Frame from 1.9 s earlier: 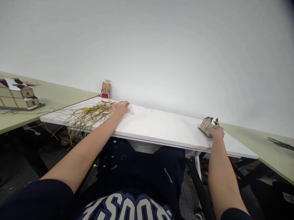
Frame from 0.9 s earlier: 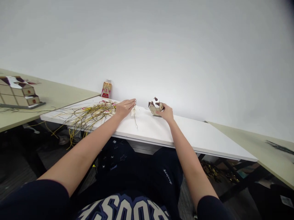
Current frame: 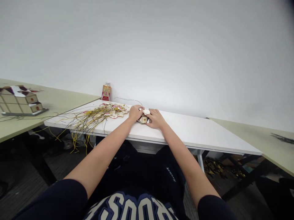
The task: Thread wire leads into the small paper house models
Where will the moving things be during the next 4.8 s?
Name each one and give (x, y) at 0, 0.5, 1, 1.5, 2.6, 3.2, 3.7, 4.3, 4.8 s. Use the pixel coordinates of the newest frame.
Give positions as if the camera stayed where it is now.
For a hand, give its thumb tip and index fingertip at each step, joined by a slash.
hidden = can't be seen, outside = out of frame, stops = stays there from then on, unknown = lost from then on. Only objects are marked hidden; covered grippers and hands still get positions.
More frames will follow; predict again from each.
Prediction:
small paper house model: (144, 117) (147, 118) (150, 119) stops
small ornament with wire leads: (146, 112) (148, 114) (147, 123) (148, 121) (148, 120) (147, 120) stops
left hand: (143, 108)/(145, 108) (147, 109)/(148, 109) (153, 115)/(154, 115) (152, 113)/(153, 112) (151, 113)/(152, 113) (151, 113)/(151, 114) (149, 110)/(150, 113) stops
right hand: (146, 123)/(144, 115) (152, 115)/(150, 113) (153, 113)/(152, 111) (156, 111)/(155, 111) (162, 108)/(161, 107) (155, 112)/(154, 113) stops

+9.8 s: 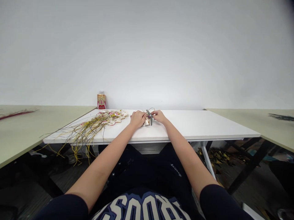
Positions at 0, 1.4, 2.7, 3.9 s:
small ornament with wire leads: (147, 122) (146, 121) (148, 127) (148, 128)

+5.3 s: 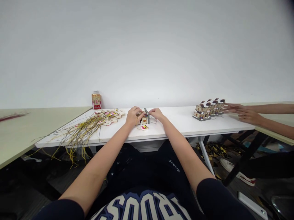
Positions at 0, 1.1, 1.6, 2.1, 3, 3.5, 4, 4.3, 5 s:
small ornament with wire leads: (143, 127) (143, 125) (140, 120) (140, 116) (139, 111) (142, 113) stops
left hand: (145, 113)/(143, 113) (144, 116)/(143, 118) (141, 115)/(144, 116) (137, 117)/(140, 116) (141, 111)/(140, 110) (144, 113)/(143, 111) stops
right hand: (147, 114)/(148, 114) (155, 109)/(156, 110) (155, 109)/(156, 110) (153, 110)/(155, 111) (160, 104)/(161, 106) (163, 101)/(159, 102) (148, 111)/(149, 113) (148, 114)/(147, 116) (148, 119)/(147, 119)

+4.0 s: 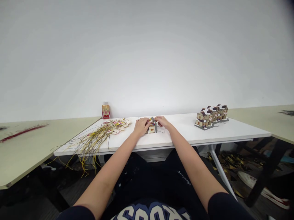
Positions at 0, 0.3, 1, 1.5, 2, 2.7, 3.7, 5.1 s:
right hand: (154, 119)/(155, 121) (154, 122)/(154, 124) (155, 127)/(153, 127) (155, 127)/(153, 127) (154, 127)/(153, 127) (154, 124)/(152, 124) (154, 121)/(152, 121) (149, 121)/(151, 120)

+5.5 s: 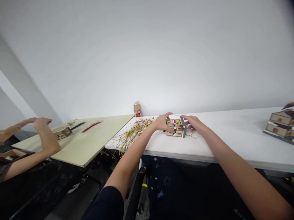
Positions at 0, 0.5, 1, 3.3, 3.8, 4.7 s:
small paper house model: (175, 126) (114, 116) (88, 142) (74, 140) (74, 140) hidden
small paper house model: (281, 123) (281, 123) (281, 123) (191, 122) (189, 123) hidden
small ornament with wire leads: hidden hidden hidden hidden (147, 124) (165, 106)
left hand: (174, 132)/(173, 114) (113, 122)/(114, 111) (92, 140)/(93, 137) (196, 127)/(183, 111) (196, 128)/(181, 112) unknown
right hand: (181, 115)/(184, 120) (178, 118)/(180, 121) (176, 120)/(178, 123) (158, 116)/(158, 114) (150, 127)/(148, 125) (164, 109)/(161, 105)

